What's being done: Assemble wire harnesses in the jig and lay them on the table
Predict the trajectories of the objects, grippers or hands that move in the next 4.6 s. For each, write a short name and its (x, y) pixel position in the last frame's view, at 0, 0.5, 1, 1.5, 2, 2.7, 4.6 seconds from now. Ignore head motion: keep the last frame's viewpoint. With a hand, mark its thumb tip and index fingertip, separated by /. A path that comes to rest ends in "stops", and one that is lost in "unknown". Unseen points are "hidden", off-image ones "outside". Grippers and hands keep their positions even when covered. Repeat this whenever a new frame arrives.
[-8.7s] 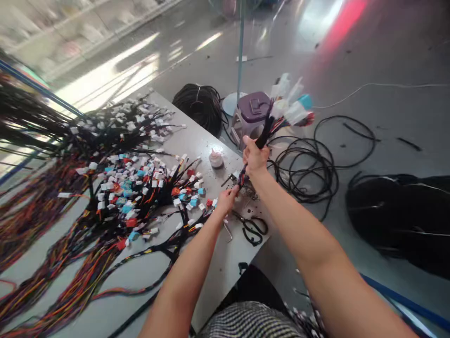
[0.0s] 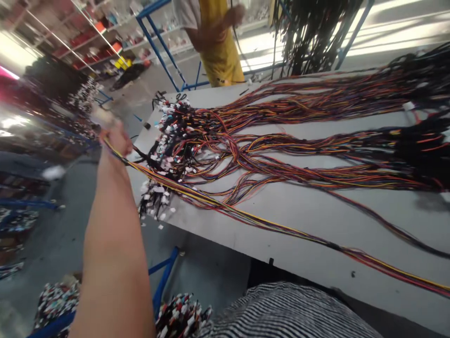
multicolored wire harness with connectors: (260, 223) (400, 268) outside outside outside outside outside

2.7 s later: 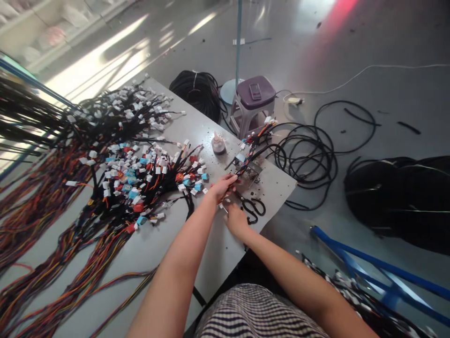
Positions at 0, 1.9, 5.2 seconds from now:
multicolored wire harness with connectors: (233, 178) (234, 178) (161, 336)
L-shaped metal pin: (226, 208) (237, 179) hidden
left hand: (240, 176)/(238, 178) (234, 172)/(239, 183) outside
right hand: (228, 214)/(227, 210) (256, 159)/(250, 160) unknown

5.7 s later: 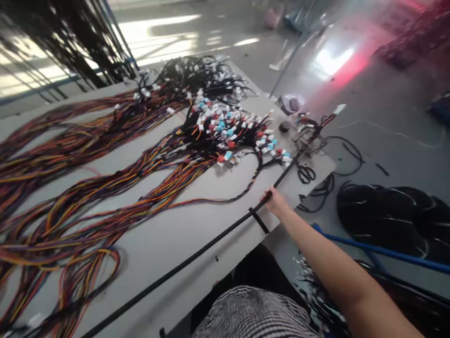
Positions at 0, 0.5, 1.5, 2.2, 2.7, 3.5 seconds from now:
multicolored wire harness with connectors: (243, 220) (249, 188) (306, 136) (300, 142) (306, 141) (317, 140)
L-shaped metal pin: hidden (316, 139) (310, 158) stops
right hand: (271, 185)/(269, 191) (314, 150)/(317, 151) (315, 117)/(316, 118) (309, 158)/(310, 158) (309, 174)/(310, 178) (315, 165)/(312, 165)

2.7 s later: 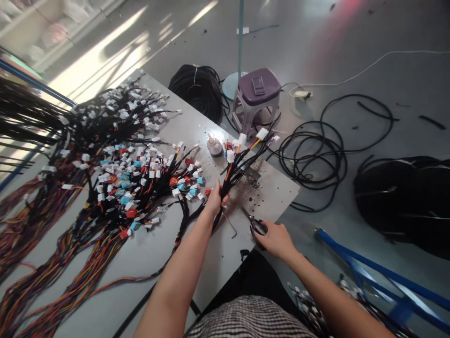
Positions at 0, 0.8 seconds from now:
right hand: (252, 229)/(259, 228) (254, 219)/(256, 213)

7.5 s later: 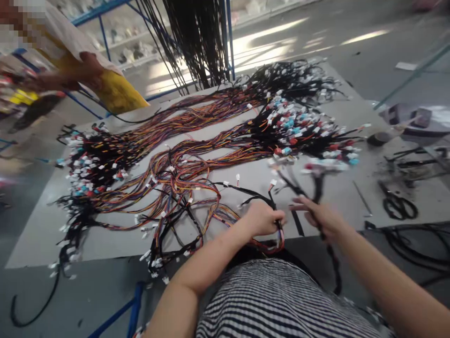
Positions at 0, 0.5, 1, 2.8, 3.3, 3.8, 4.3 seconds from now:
multicolored wire harness with connectors: (274, 246) (268, 248) (261, 250) (368, 226) (401, 153) (402, 151) (395, 155)
L-shaped metal pin: (362, 198) (362, 198) (362, 198) (362, 198) (362, 198) (362, 198) (369, 188)
left hand: (285, 223)/(277, 224) (227, 197)/(228, 195) (224, 194)/(226, 203) (345, 187)/(338, 194) (410, 154)/(393, 160) (422, 150)/(402, 157) (415, 152)/(402, 156)

